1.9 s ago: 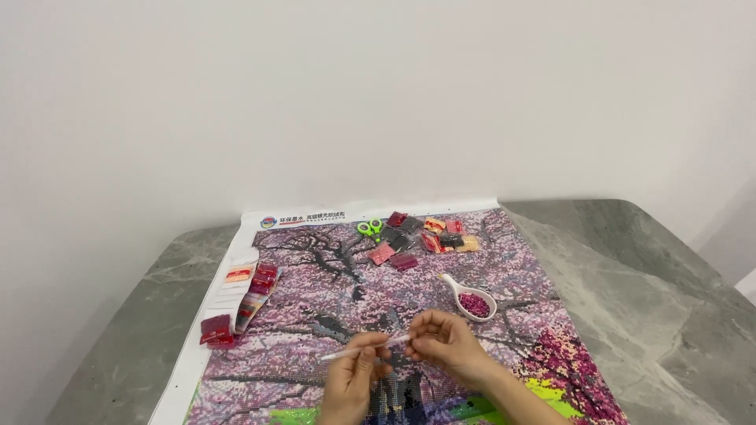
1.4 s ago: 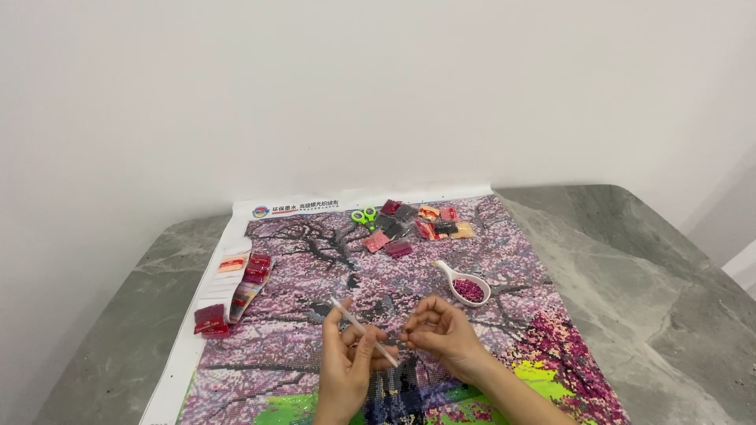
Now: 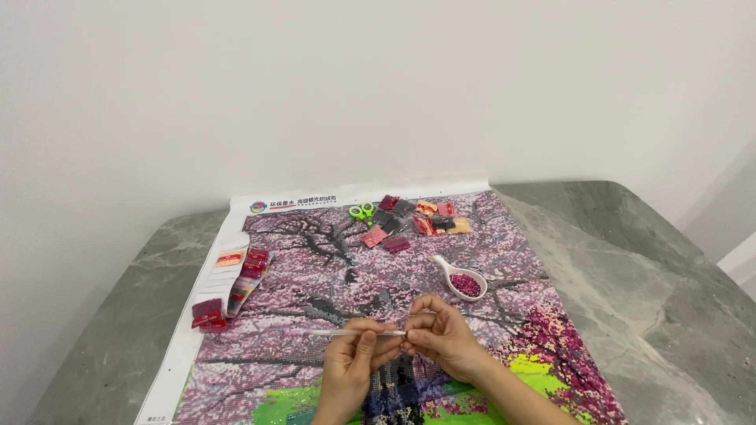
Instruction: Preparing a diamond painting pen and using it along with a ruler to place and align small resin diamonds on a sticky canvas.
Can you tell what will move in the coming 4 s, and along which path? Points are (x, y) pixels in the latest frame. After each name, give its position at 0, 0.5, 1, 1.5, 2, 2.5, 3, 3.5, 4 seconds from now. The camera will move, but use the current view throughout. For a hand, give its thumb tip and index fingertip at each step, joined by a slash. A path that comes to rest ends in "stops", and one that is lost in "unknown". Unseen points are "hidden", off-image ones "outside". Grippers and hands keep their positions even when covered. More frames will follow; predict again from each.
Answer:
right hand: (409, 334)/(411, 315) (409, 332)/(410, 319) (410, 333)/(411, 321) (409, 335)/(410, 324) (409, 335)/(409, 325) (409, 336)/(406, 323) (409, 338)/(398, 330) (408, 335)/(401, 331) (405, 324)/(405, 325)

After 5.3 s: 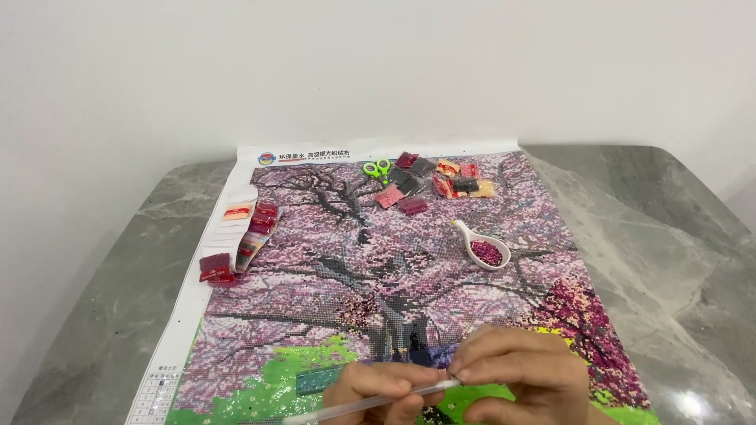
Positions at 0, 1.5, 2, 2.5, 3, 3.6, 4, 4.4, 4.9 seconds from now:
white diamond painting pen: (372, 401) (407, 388) (404, 384) (351, 312) (348, 328) (347, 335) (345, 333) (347, 334) (333, 345)
left hand: (418, 392)/(406, 390) (464, 416)/(455, 421) (420, 392)/(421, 386) (373, 309)/(373, 310) (370, 324)/(368, 325) (373, 339)/(366, 335) (363, 335)/(359, 334) (362, 333)/(357, 332) (359, 339)/(349, 343)
right hand: (469, 414)/(461, 374) outside (491, 406)/(474, 384) (430, 259)/(426, 240) (413, 292)/(409, 292) (416, 363)/(417, 334) (417, 365)/(417, 331) (420, 360)/(420, 323) (416, 358)/(417, 320)

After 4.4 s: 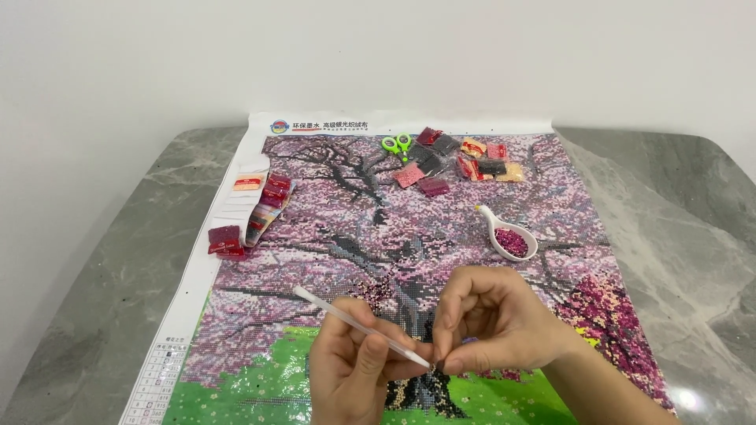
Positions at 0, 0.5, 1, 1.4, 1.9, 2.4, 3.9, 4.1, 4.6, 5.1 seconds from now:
white diamond painting pen: (363, 328) (348, 342) (351, 341) (348, 342) (354, 342) (354, 337) outside outside outside outside
left hand: (380, 330)/(373, 325) (378, 339)/(366, 339) (381, 338)/(368, 340) (377, 337)/(367, 339) (379, 342)/(370, 340) (377, 335)/(371, 332) outside outside outside outside
right hand: (447, 369)/(449, 327) (442, 366)/(445, 322) (442, 362)/(446, 319) (443, 360)/(446, 316) (443, 360)/(445, 316) (441, 284)/(439, 277) (455, 261)/(449, 267) stops

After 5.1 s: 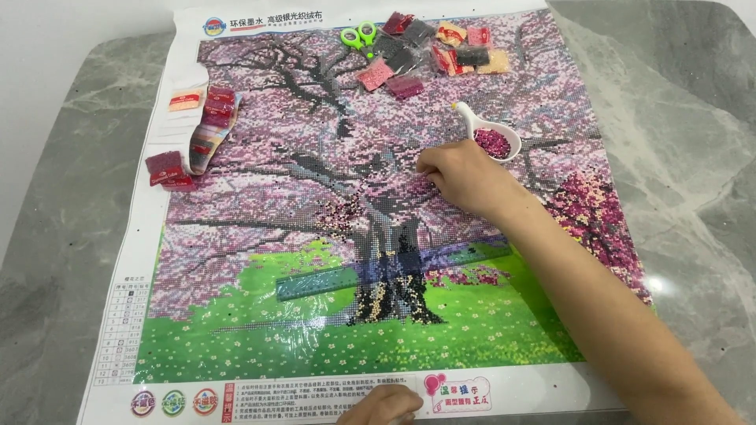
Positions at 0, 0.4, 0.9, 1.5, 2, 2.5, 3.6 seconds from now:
white diamond painting pen: (392, 419) (389, 410) (390, 412) (394, 411) (370, 379) (348, 389) (402, 396)
left hand: outside/(423, 403) (410, 415)/(418, 401) (409, 407)/(409, 408) (415, 406)/(404, 419) (394, 393)/(392, 373) (401, 415)/(385, 396) (419, 387)/(429, 383)
right hand: (431, 173)/(425, 177) (430, 174)/(425, 177) (429, 173)/(424, 178) (431, 173)/(425, 178) (430, 173)/(426, 179) (423, 181)/(427, 180) (465, 316)/(454, 302)

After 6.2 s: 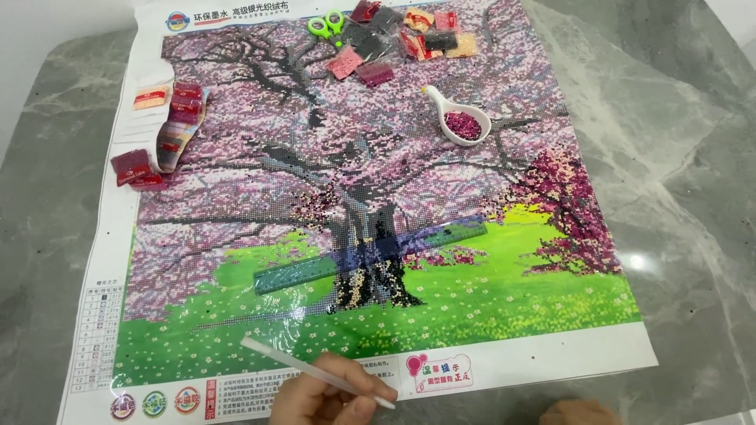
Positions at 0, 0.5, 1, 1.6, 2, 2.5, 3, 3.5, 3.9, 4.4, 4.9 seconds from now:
white diamond painting pen: (319, 373) (363, 374) (399, 347) (444, 311) (457, 324) (458, 322) (461, 325) (441, 300) (434, 294) (362, 305) (372, 325)
left hand: (373, 395)/(374, 384) (416, 397)/(420, 392) (443, 361)/(449, 361) (464, 328)/(472, 323) (474, 328)/(483, 322) (471, 333)/(481, 329) (471, 335)/(481, 329) (469, 324)/(473, 319) (469, 322)/(472, 318) (418, 296)/(422, 287) (423, 295)/(429, 290)

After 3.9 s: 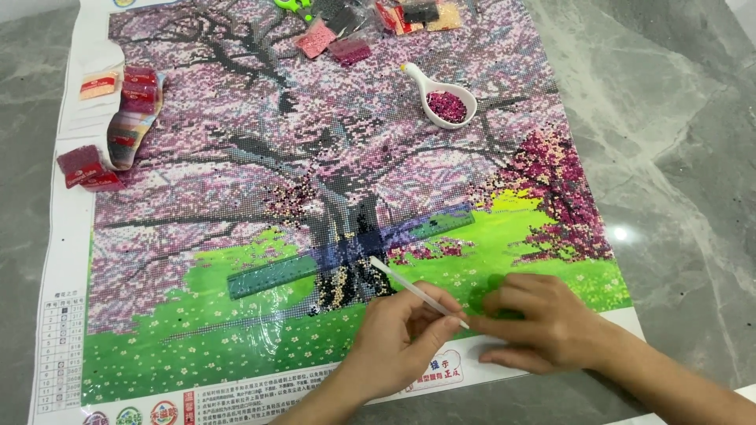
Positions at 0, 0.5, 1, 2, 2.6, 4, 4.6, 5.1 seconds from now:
white diamond painting pen: (419, 293) (339, 317) (350, 340) (345, 287) (334, 266) (342, 239) (354, 244) (353, 244)
left hand: (457, 322)/(460, 316) (401, 304)/(404, 294) (406, 303)/(412, 298) (398, 286)/(403, 275) (387, 280)/(390, 268) (368, 242)/(371, 235) (373, 243)/(377, 236) (374, 245)/(377, 236)
right hand: (481, 353)/(473, 319) (453, 301)/(435, 288) (449, 305)/(431, 285) (451, 299)/(423, 281) (491, 253)/(446, 244) (414, 120)/(426, 58) (382, 169)/(382, 149) (411, 231)/(423, 227)

